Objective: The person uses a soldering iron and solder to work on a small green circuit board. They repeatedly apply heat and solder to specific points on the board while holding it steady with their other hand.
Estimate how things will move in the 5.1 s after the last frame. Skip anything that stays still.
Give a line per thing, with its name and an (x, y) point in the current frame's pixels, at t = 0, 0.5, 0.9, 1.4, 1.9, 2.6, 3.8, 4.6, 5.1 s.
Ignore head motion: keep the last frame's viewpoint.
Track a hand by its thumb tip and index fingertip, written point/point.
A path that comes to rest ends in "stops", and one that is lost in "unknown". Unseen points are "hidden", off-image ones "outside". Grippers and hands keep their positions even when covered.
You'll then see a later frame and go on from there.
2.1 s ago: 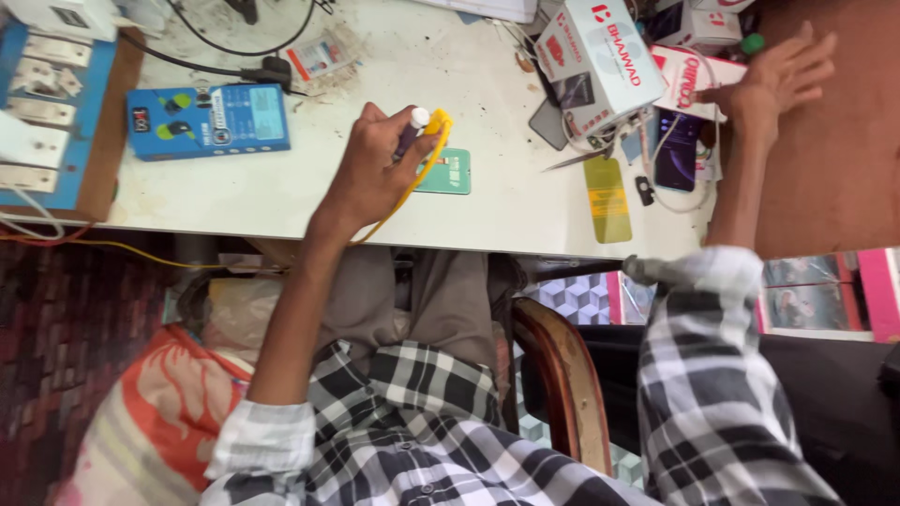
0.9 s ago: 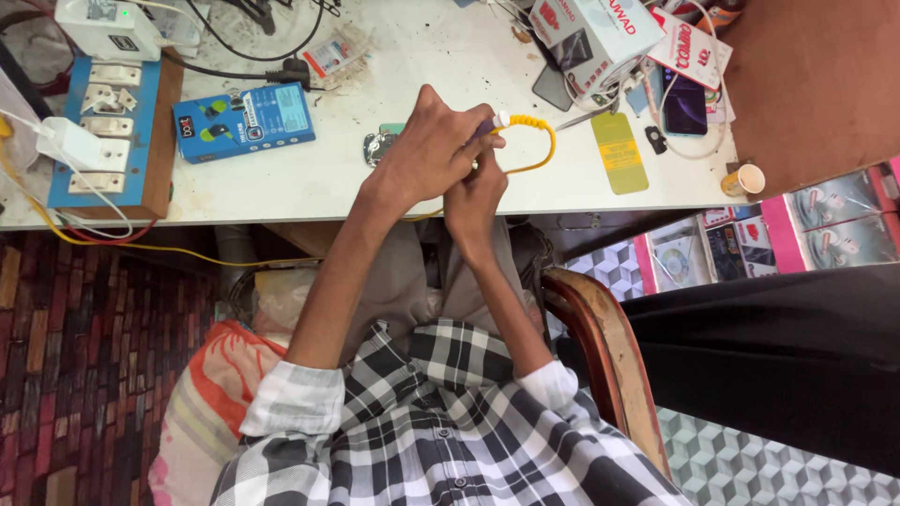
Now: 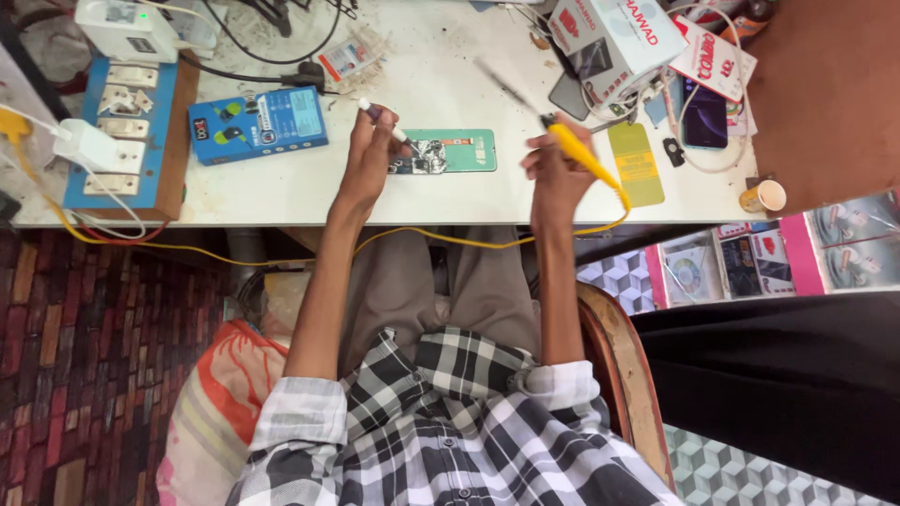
yellow soldering iron: (558, 132) (519, 168) (526, 169) (529, 174) (516, 187) (536, 160) (533, 194) (523, 182) (547, 168)
left hand: (384, 111)/(391, 120) (377, 103)/(387, 113) (390, 106)/(391, 107) (377, 99)/(387, 106) (377, 123)/(384, 114) (392, 129)/(394, 114) (394, 127)/(379, 102) stops
right hand: (554, 130)/(557, 119) (523, 157)/(513, 167) (534, 159)/(519, 160) (533, 167)/(522, 160) (519, 170)/(522, 182) (530, 166)/(534, 153) (530, 196)/(534, 190) (528, 166)/(530, 187) (543, 159)/(536, 162)

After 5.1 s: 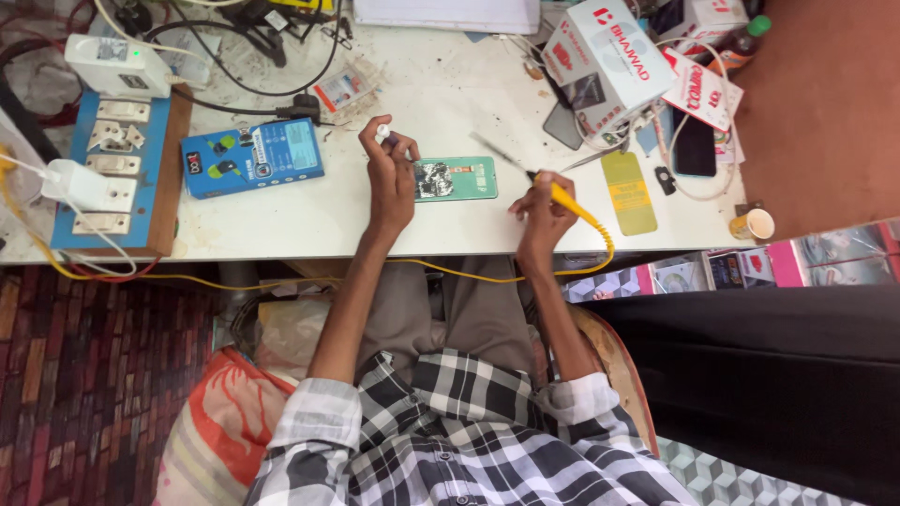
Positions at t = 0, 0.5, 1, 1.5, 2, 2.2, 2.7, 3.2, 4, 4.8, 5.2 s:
yellow soldering iron: (548, 186) (525, 182) (524, 188) (526, 191) stops
right hand: (545, 177)/(538, 180) (537, 180)/(525, 174) (530, 175)/(524, 185) (534, 181)/(523, 185) (522, 180)/(519, 190) (521, 179)/(525, 186) (523, 179)/(530, 195) (520, 180)/(529, 196) (513, 184)/(522, 197) (521, 184)/(531, 198) (521, 182)/(530, 196)

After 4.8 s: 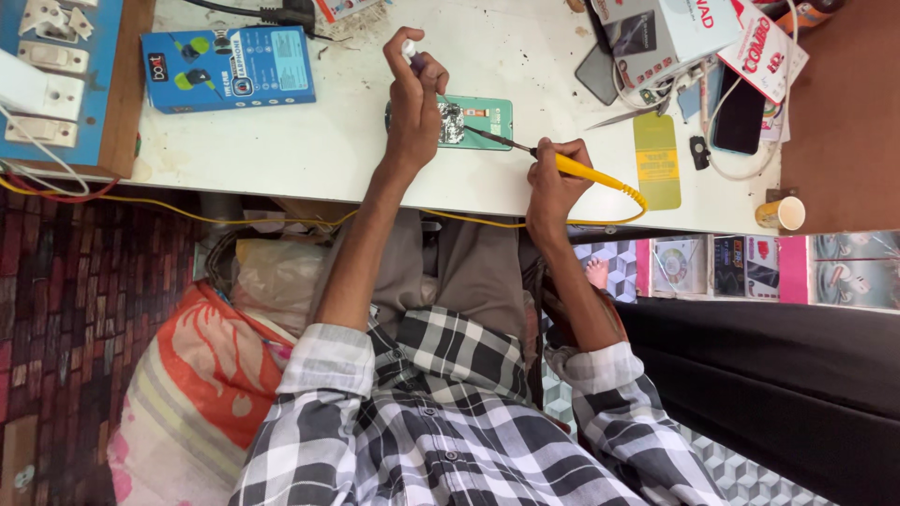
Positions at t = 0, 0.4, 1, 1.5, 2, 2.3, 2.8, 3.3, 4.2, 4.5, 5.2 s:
yellow soldering iron: (547, 157) (547, 154) (550, 156) (545, 154) (545, 156) (548, 158) (547, 157) (545, 154) (570, 145) (560, 157) (555, 155)
left hand: (430, 61)/(424, 37) (431, 62)/(424, 40) (433, 65)/(424, 44) (432, 66)/(424, 43) (432, 68)/(424, 42) (432, 68)/(425, 50) (438, 65)/(426, 43) (433, 68)/(416, 57) (436, 71)/(425, 50) stops
right hand: (545, 139)/(554, 156) (546, 137)/(554, 154) (548, 135)/(556, 154) (545, 135)/(552, 155) (544, 136)/(552, 157) (546, 138)/(555, 160) (545, 139)/(552, 158) (544, 138)/(550, 156) (576, 137)/(564, 145) (565, 139)/(557, 157) (558, 138)/(550, 151)

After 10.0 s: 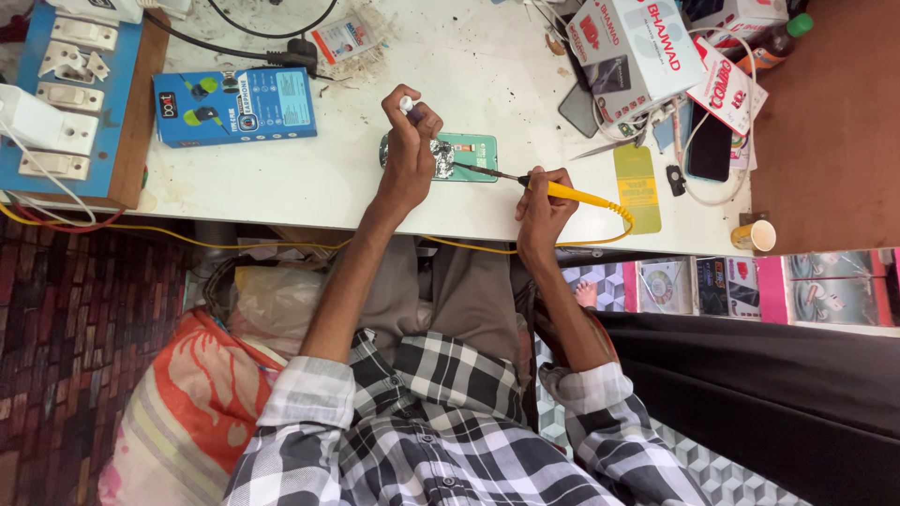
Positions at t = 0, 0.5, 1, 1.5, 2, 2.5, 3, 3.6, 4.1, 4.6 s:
yellow soldering iron: (537, 184) (539, 187) (545, 178) (557, 182) (557, 186) (556, 178) (536, 180) (531, 187) (550, 179) (555, 181)
purple screwdriver with white cap: (415, 117) (413, 115) (419, 156) (400, 153) (379, 150) (357, 146) (385, 128) (404, 122) stops
left hand: (429, 113)/(421, 96) (426, 113)/(413, 95) (445, 149)/(438, 140) (456, 468)/(478, 464) (457, 429)/(468, 430) (378, 141)/(376, 155) (387, 109)/(390, 114) (408, 105)/(411, 107) (402, 102)/(401, 106) (409, 106)/(406, 109)
right hand: (541, 168)/(537, 186) (542, 169)/(540, 188) (546, 167)/(542, 174) (557, 169)/(553, 179) (558, 171)/(551, 183) (557, 168)/(553, 168) (547, 167)/(533, 178) (532, 170)/(529, 186) (561, 169)/(548, 170) (543, 175)/(552, 164)

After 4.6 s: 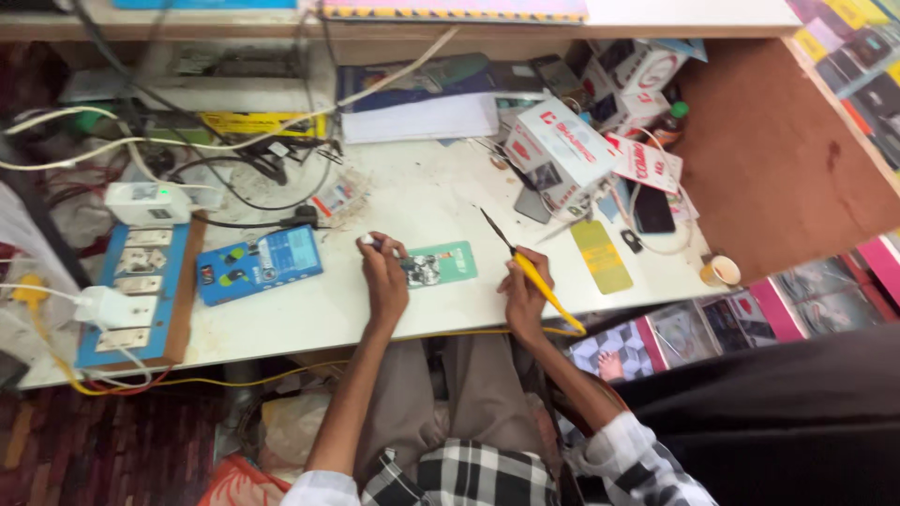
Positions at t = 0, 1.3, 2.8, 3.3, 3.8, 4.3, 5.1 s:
yellow soldering iron: (522, 261) (520, 265) (494, 286) (494, 289) (510, 266) (507, 272) (504, 271)
right hand: (510, 259)/(515, 249) (526, 255)/(522, 262) (491, 278)/(490, 285) (488, 279)/(492, 287) (504, 255)/(503, 268) stops

